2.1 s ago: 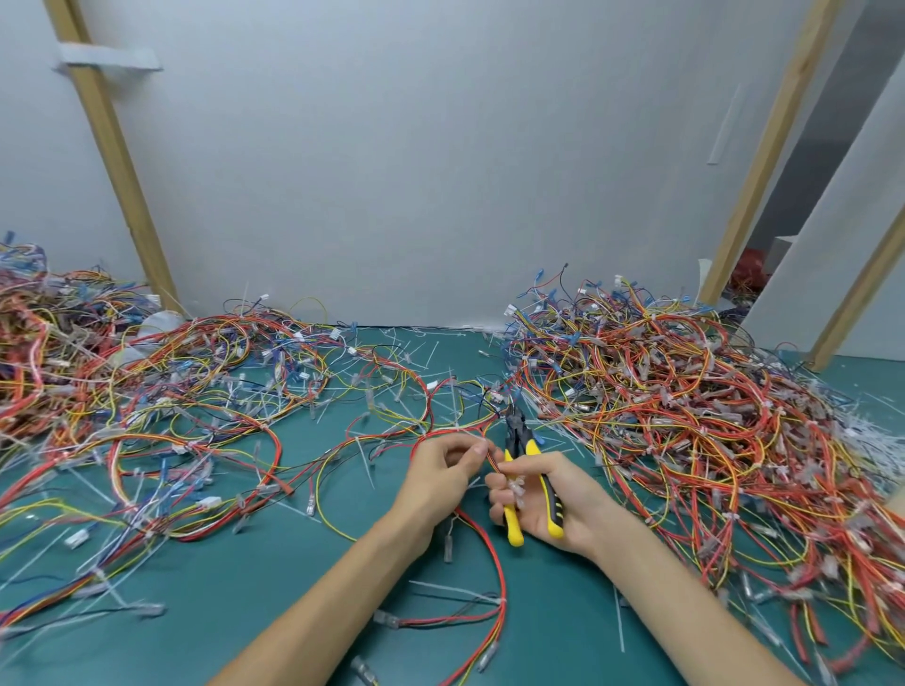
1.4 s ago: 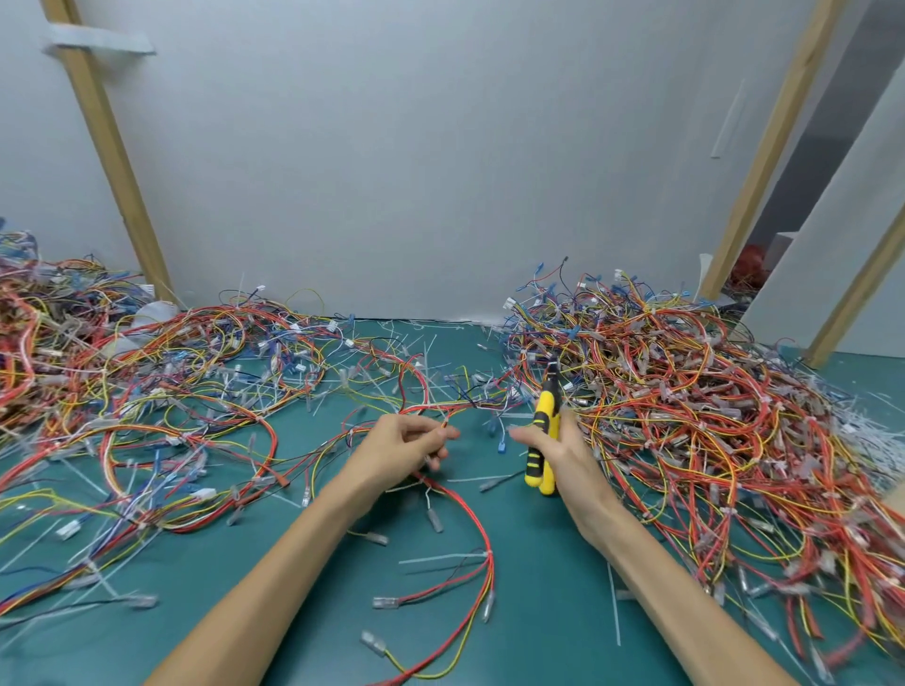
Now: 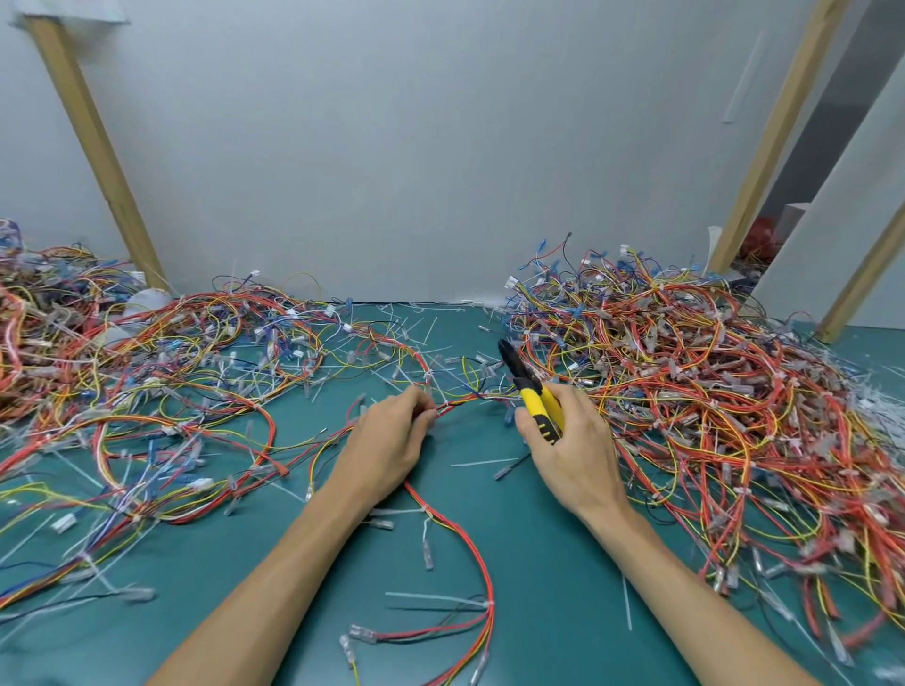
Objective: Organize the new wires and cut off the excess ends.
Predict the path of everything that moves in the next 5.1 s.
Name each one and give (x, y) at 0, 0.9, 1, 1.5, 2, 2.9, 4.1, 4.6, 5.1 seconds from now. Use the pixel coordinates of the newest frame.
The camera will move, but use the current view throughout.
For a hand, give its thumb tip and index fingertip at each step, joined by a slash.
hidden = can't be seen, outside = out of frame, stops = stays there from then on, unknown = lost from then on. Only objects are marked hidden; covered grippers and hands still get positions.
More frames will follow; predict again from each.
yellow and black wire cutters: (533, 397) (513, 418) (515, 419) (508, 425) (506, 431) (500, 424) (502, 436) (506, 430) (524, 447)
left hand: (432, 412)/(430, 413) (426, 416)/(423, 421) (426, 416)/(423, 421) (411, 425)/(425, 427) (417, 414)/(426, 423) (440, 409)/(428, 415) (441, 419)/(425, 427) (449, 415)/(436, 422) (456, 412)/(454, 419)
right hand: (518, 412)/(534, 395) (509, 438)/(527, 404) (509, 439)/(527, 401) (501, 445)/(516, 403) (497, 446)/(517, 429) (491, 432)/(513, 433) (490, 438)/(523, 447) (498, 427)/(532, 451) (512, 418)/(521, 465)

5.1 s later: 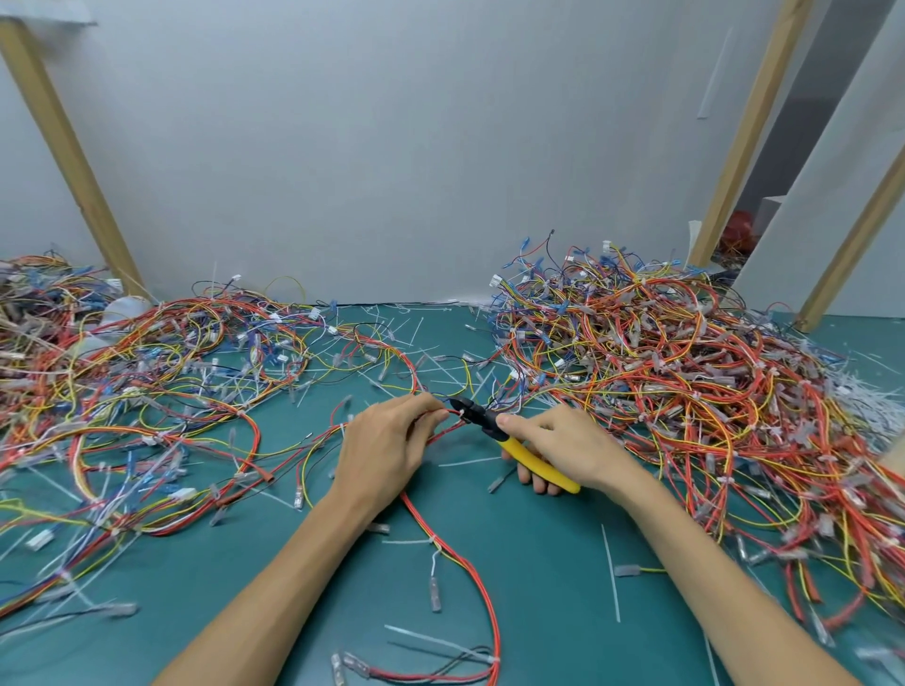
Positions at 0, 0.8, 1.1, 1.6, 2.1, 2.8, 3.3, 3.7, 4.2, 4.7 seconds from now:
yellow and black wire cutters: (511, 444) (510, 443) (499, 431) (500, 430) (499, 433) (495, 430) stops
left hand: (442, 411)/(440, 418) (440, 413)/(442, 416) (434, 411)/(436, 417) (426, 410)/(422, 418) (429, 402)/(426, 408) (426, 405)/(419, 410) stops
right hand: (498, 416)/(508, 463) (496, 421)/(501, 460) (494, 422)/(509, 457) (495, 432)/(516, 447) (494, 422)/(519, 463) (493, 433)/(516, 445) (488, 429)/(514, 444) (486, 429)/(520, 449) (487, 429)/(527, 449) (488, 430)/(512, 443)

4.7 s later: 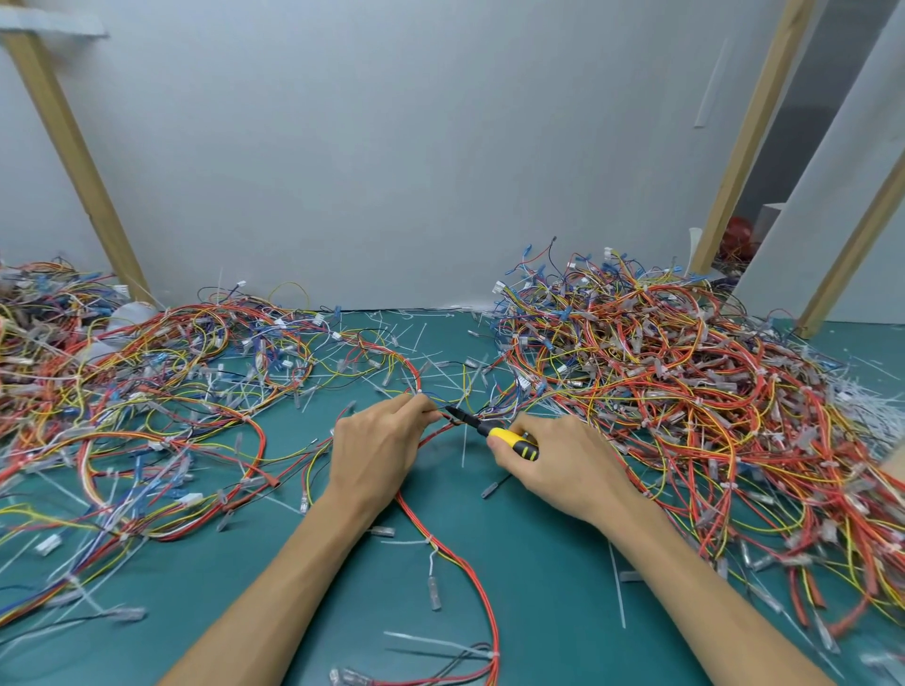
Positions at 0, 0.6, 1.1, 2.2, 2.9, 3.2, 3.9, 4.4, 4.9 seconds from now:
left hand: (435, 409)/(425, 417) (432, 413)/(422, 419) (430, 410)/(420, 417) (436, 409)/(426, 420) (439, 409)/(429, 420) (442, 418)/(432, 424) (453, 421)/(458, 442) (434, 435)/(441, 433) (452, 427)/(447, 436)
right hand: (493, 435)/(517, 449) (493, 437)/(517, 452) (500, 432)/(514, 466) (498, 429)/(524, 451) (495, 428)/(518, 456) (493, 430)/(523, 451) (486, 441)/(507, 413) (492, 446)/(521, 446) (491, 445)/(514, 441)

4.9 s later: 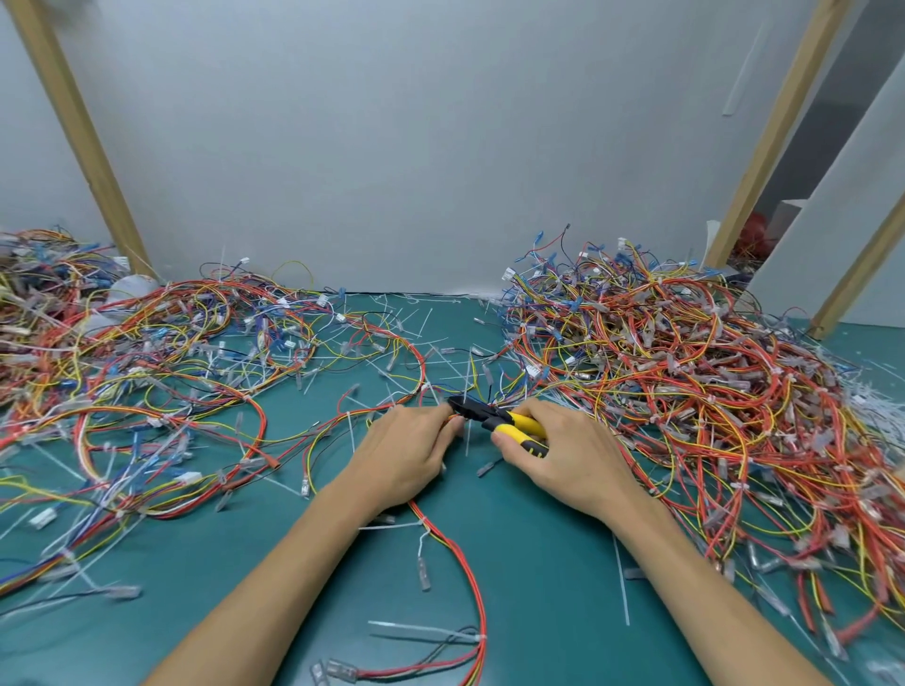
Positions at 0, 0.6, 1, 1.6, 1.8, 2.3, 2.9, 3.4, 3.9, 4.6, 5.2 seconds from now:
yellow and black wire cutters: (506, 424) (515, 429) (512, 421) (536, 382) (541, 384) (531, 397) (542, 398) (543, 397) (542, 391) (493, 422) (508, 420)
red and yellow wire harness: (413, 505) (415, 503) (413, 489) (423, 425) (423, 425) (452, 453) (474, 492) (457, 487) (443, 466) (447, 468) (416, 478)
left hand: (458, 415)/(452, 424) (455, 413)/(444, 422) (452, 413)/(439, 424) (420, 373)/(414, 356) (378, 373)/(368, 401) (451, 428)/(433, 427) (501, 423)/(486, 429) (479, 423)/(483, 423) (482, 431)/(487, 436) (474, 428)/(476, 439) (447, 413)/(441, 418)
right hand: (498, 435)/(520, 432) (507, 435)/(540, 445) (504, 424)/(539, 449) (525, 396)/(545, 371) (533, 392)/(540, 376) (495, 420)/(502, 407) (498, 422)/(513, 395) (500, 427)/(515, 393) (504, 429)/(512, 388) (495, 443)/(481, 409) (502, 439)/(504, 411)

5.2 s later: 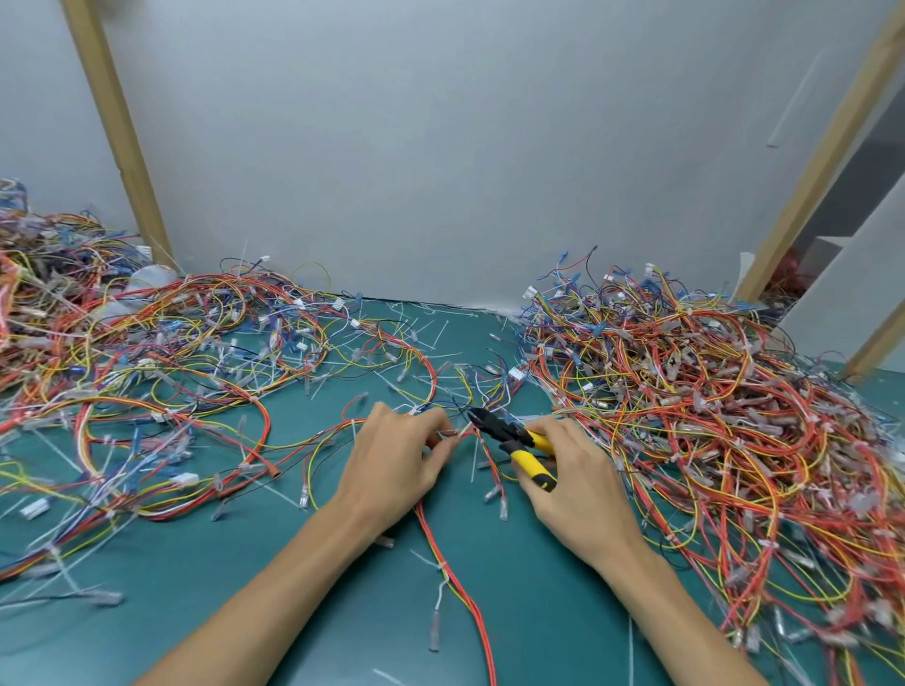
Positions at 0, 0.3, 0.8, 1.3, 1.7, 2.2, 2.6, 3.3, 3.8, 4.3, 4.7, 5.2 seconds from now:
red and yellow wire harness: (421, 509) (423, 513) (422, 516) (429, 517) (427, 523) (423, 524) (465, 512) (464, 497) (450, 508) (449, 499) (463, 503) (469, 515)
left hand: (457, 435)/(450, 439) (463, 430)/(454, 433) (464, 434)/(450, 443) (464, 428)/(449, 438) (465, 432)/(460, 439) (432, 426)/(459, 440) (485, 437)/(465, 426) (477, 430)/(478, 435) (472, 440)/(469, 452) (477, 425)/(494, 454) (482, 439)/(494, 459) (479, 451)/(481, 466)
right hand: (513, 467)/(517, 437) (522, 465)/(531, 451) (519, 480)/(526, 439) (518, 483)/(525, 437) (523, 481)/(527, 439) (522, 493)/(525, 452) (532, 462)/(538, 445) (513, 467)/(522, 444) (512, 478)/(529, 468) (520, 475)/(526, 460) (525, 474)/(527, 459) (515, 481)/(525, 448)

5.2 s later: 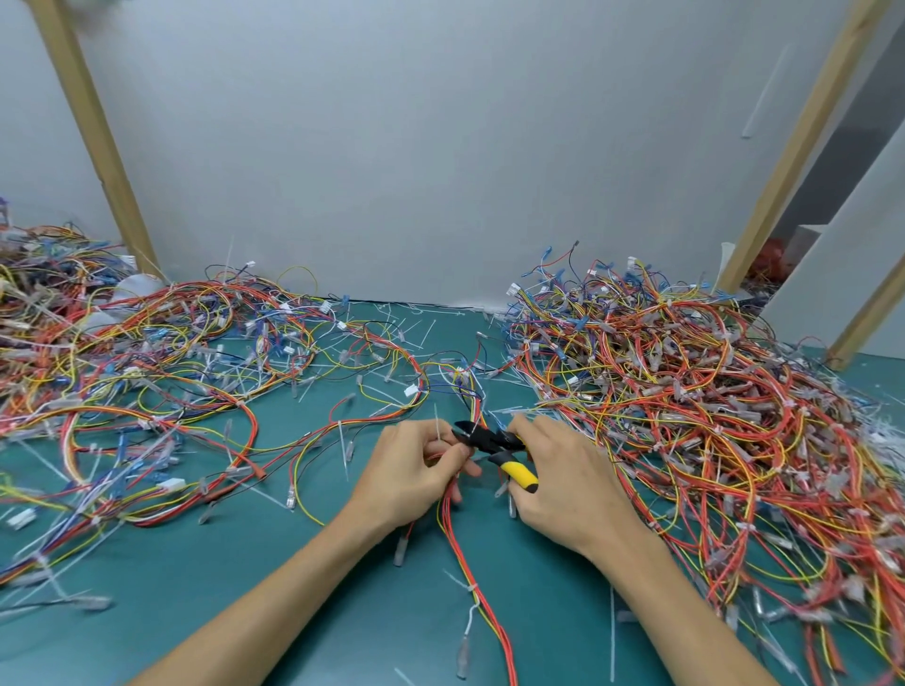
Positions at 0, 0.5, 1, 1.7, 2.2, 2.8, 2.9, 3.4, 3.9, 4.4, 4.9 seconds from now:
yellow and black wire cutters: (506, 453) (510, 450) (506, 448) (505, 452) (504, 448) (519, 423) (521, 425) (522, 424) (528, 420) (555, 400) (535, 441)
red and yellow wire harness: (445, 506) (443, 507) (441, 501) (435, 507) (434, 504) (456, 478) (461, 478) (428, 476) (429, 476) (419, 474) (449, 511)
left hand: (463, 447)/(465, 461) (464, 439)/(467, 451) (460, 438)/(470, 456) (454, 442)/(461, 463) (452, 439)/(460, 461) (472, 413)/(434, 351) (476, 421)/(424, 352) (443, 405)/(420, 386) (445, 394)/(441, 395) (440, 411)/(433, 413) (491, 434)/(476, 442)
right hand: (500, 475)/(509, 442) (506, 471)/(526, 460) (503, 474)/(513, 453) (497, 472)/(516, 451) (490, 454)/(509, 441) (515, 439)/(530, 443) (514, 438)/(534, 445) (504, 429)/(538, 450) (506, 423)/(530, 446) (535, 408)/(546, 420) (494, 418)/(494, 438)

